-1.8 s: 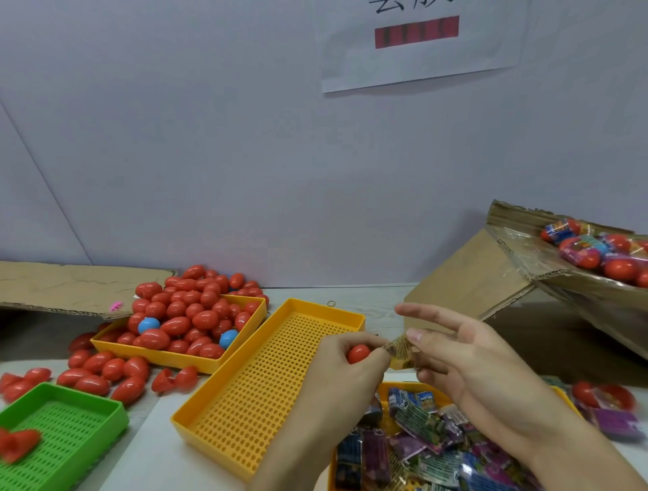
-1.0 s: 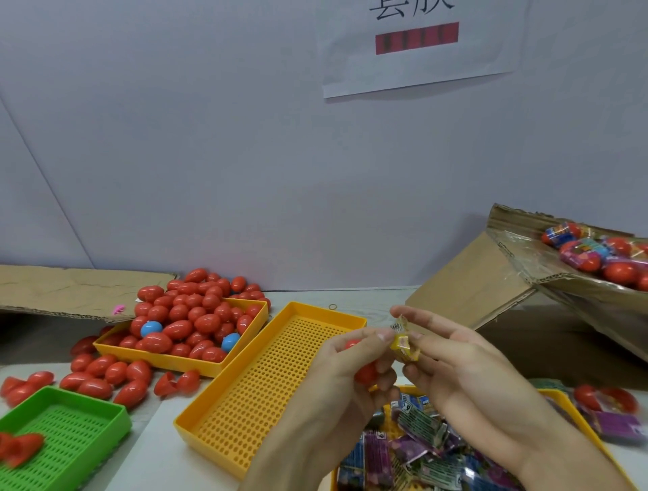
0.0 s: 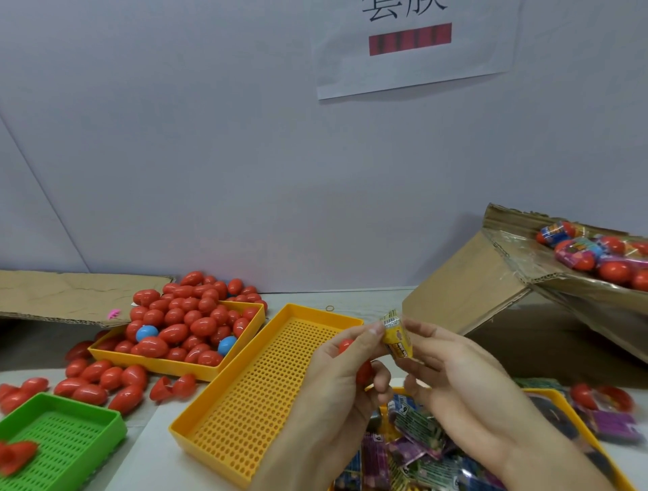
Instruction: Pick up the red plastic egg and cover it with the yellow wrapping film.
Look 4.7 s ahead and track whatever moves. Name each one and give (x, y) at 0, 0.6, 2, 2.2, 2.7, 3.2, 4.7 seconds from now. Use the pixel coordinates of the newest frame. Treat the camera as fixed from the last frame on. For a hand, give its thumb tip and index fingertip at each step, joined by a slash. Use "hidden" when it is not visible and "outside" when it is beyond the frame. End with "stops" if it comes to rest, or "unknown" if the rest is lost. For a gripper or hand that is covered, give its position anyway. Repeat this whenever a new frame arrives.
red plastic egg: (359, 366) (353, 362) (385, 346) (382, 346) (384, 343) stops
yellow wrapping film: (396, 335) (393, 339) (414, 329) (413, 329) (413, 310) (412, 319) (398, 328)
left hand: (393, 329)/(397, 343) (393, 334)/(393, 338) (401, 342)/(400, 329) (398, 340)/(397, 326) (399, 333)/(399, 327) (399, 332)/(400, 327) (400, 338)/(392, 324)
right hand: (398, 341)/(390, 322) (427, 334)/(402, 326) (415, 320)/(415, 322) (417, 317)/(415, 319) (431, 315)/(411, 303) (422, 319)/(413, 318) (413, 328)/(401, 321)

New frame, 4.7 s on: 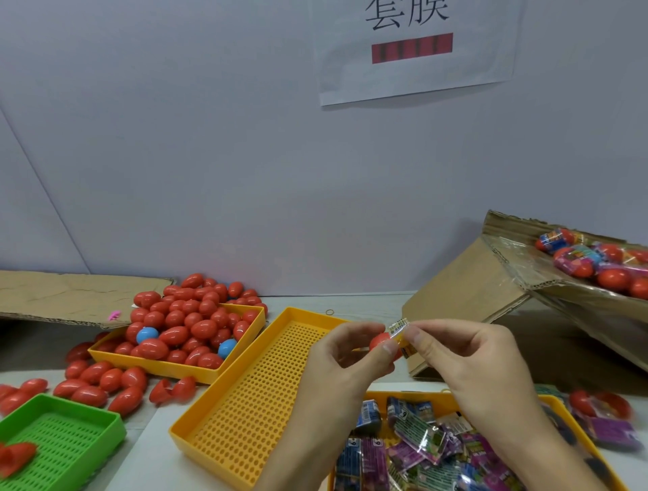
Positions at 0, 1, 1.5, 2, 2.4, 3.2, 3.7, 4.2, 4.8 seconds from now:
yellow wrapping film: (399, 333) (401, 340) (405, 346) (400, 340) (389, 330) (386, 325) (378, 336) (388, 338) (384, 336)
left hand: (401, 342)/(393, 328) (415, 350)/(398, 327) (418, 365)/(397, 332) (422, 352)/(408, 332) (392, 333)/(395, 327) (383, 327)/(387, 329) (401, 330)/(407, 349) (379, 321)/(409, 347) (370, 319)/(410, 346)
right hand: (414, 333)/(401, 326) (413, 337)/(398, 322) (410, 336)/(398, 332) (408, 338)/(396, 329) (400, 336)/(392, 318) (375, 366)/(384, 322) (378, 365)/(376, 331) (371, 366)/(380, 325) (371, 365)/(379, 320)

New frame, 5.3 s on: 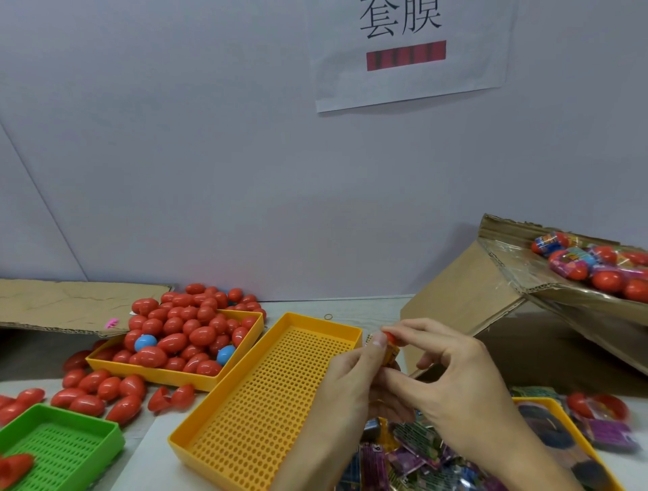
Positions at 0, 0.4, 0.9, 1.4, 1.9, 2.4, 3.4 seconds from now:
red plastic egg: (388, 346) (386, 355) (378, 355) (381, 350) stops
left hand: (391, 331)/(414, 367) (394, 331)/(409, 366) (374, 323)/(407, 354) (369, 327)/(402, 351) (373, 326)/(400, 354) (365, 335)/(394, 349) (378, 336)/(405, 346)
right hand: (375, 372)/(379, 334) (374, 377)/(363, 338) (368, 386)/(362, 328) (373, 372)/(369, 325) (375, 363)/(367, 328) (363, 370)/(369, 320) (362, 369)/(372, 324)

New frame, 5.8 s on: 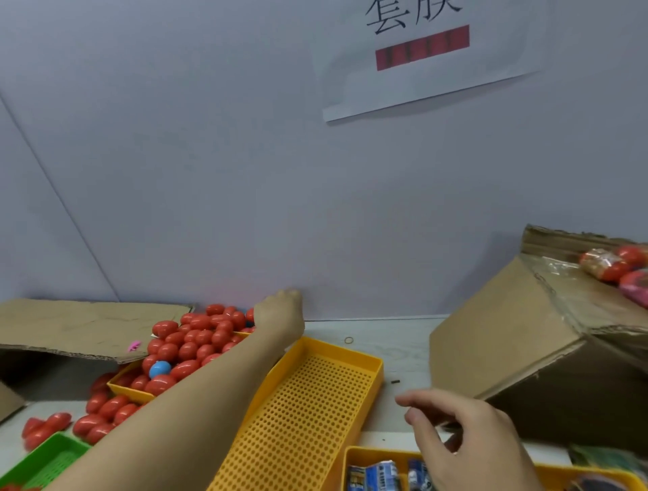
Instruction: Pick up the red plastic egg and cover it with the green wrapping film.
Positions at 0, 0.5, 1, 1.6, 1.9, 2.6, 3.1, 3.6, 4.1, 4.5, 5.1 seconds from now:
red plastic egg: hidden (377, 352) (397, 395) (390, 397) (387, 398) (377, 389) (334, 385) (325, 381) (349, 388) (357, 400) (370, 431)
green wrapping film: outside outside outside outside outside outside outside outside outside (444, 450) (422, 435)
left hand: (279, 320)/(288, 310) (394, 363)/(369, 346) (423, 416)/(394, 384) (411, 408)/(396, 387) (413, 400)/(396, 384) (372, 380)/(399, 384) (352, 383)/(349, 348) (334, 364)/(345, 359) (367, 376)/(368, 359) (375, 406)/(380, 370) (435, 426)/(428, 415)
right hand: (401, 416)/(388, 414) (415, 385)/(399, 381) (413, 376)/(392, 372) (406, 380)/(375, 369) (405, 390)/(382, 370) (399, 388)/(381, 375) (464, 369)/(445, 352) (413, 478)/(423, 480) (414, 471)/(433, 486) (426, 422)/(425, 444) (421, 408)/(407, 412)

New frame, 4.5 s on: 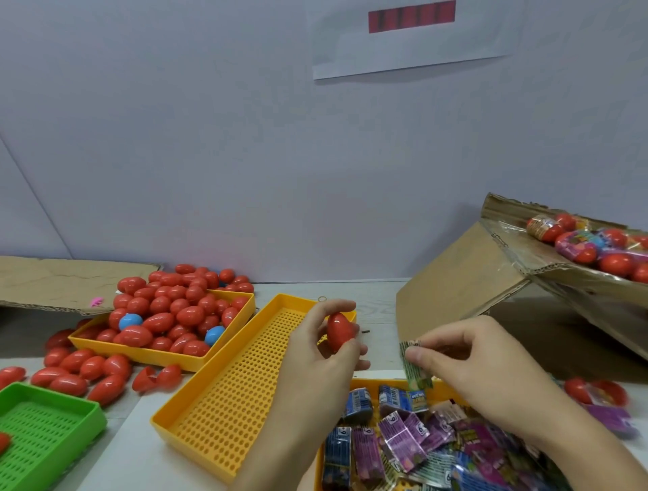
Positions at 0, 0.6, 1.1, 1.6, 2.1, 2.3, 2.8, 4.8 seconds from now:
red plastic egg: (340, 332) (356, 349) (342, 342) (340, 344) (349, 348) (340, 346) (340, 348) (349, 346)
green wrapping film: (415, 364) (402, 345) (380, 330) (374, 323) (387, 319) (386, 326) (381, 328) (393, 336)
left hand: (355, 338)/(363, 305) (413, 337)/(404, 337) (390, 335)/(385, 339) (383, 319)/(389, 340) (395, 315)/(406, 328) (371, 317)/(392, 330) (377, 330)/(386, 336) (376, 328)/(379, 332)
right hand: (400, 347)/(399, 363) (403, 323)/(387, 334) (395, 333)/(391, 328) (400, 325)/(381, 318) (399, 314)/(376, 320) (398, 316)/(377, 333) (398, 314)/(376, 317) (388, 323)/(368, 338)

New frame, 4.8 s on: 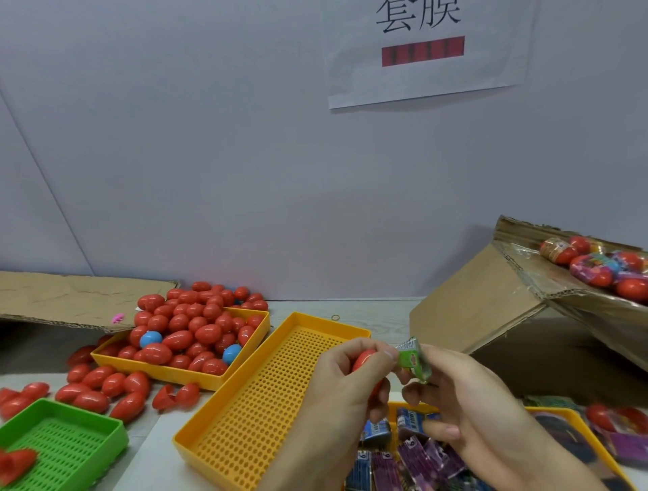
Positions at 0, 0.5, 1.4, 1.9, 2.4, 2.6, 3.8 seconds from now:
red plastic egg: (369, 368) (370, 372) (353, 365) (355, 365) (351, 363) stops
green wrapping film: (412, 359) (410, 351) (394, 352) (395, 357) (390, 359) stops
left hand: (395, 351)/(398, 355) (400, 350)/(400, 359) (382, 340)/(388, 357) (387, 343)/(397, 357) (381, 342)/(388, 355) (372, 340)/(380, 349) (374, 337)/(383, 353)
right hand: (405, 345)/(386, 361) (402, 346)/(386, 362) (403, 334)/(392, 340) (398, 346)/(398, 362) (397, 343)/(385, 354) (393, 353)/(387, 365) (390, 363)/(392, 365)

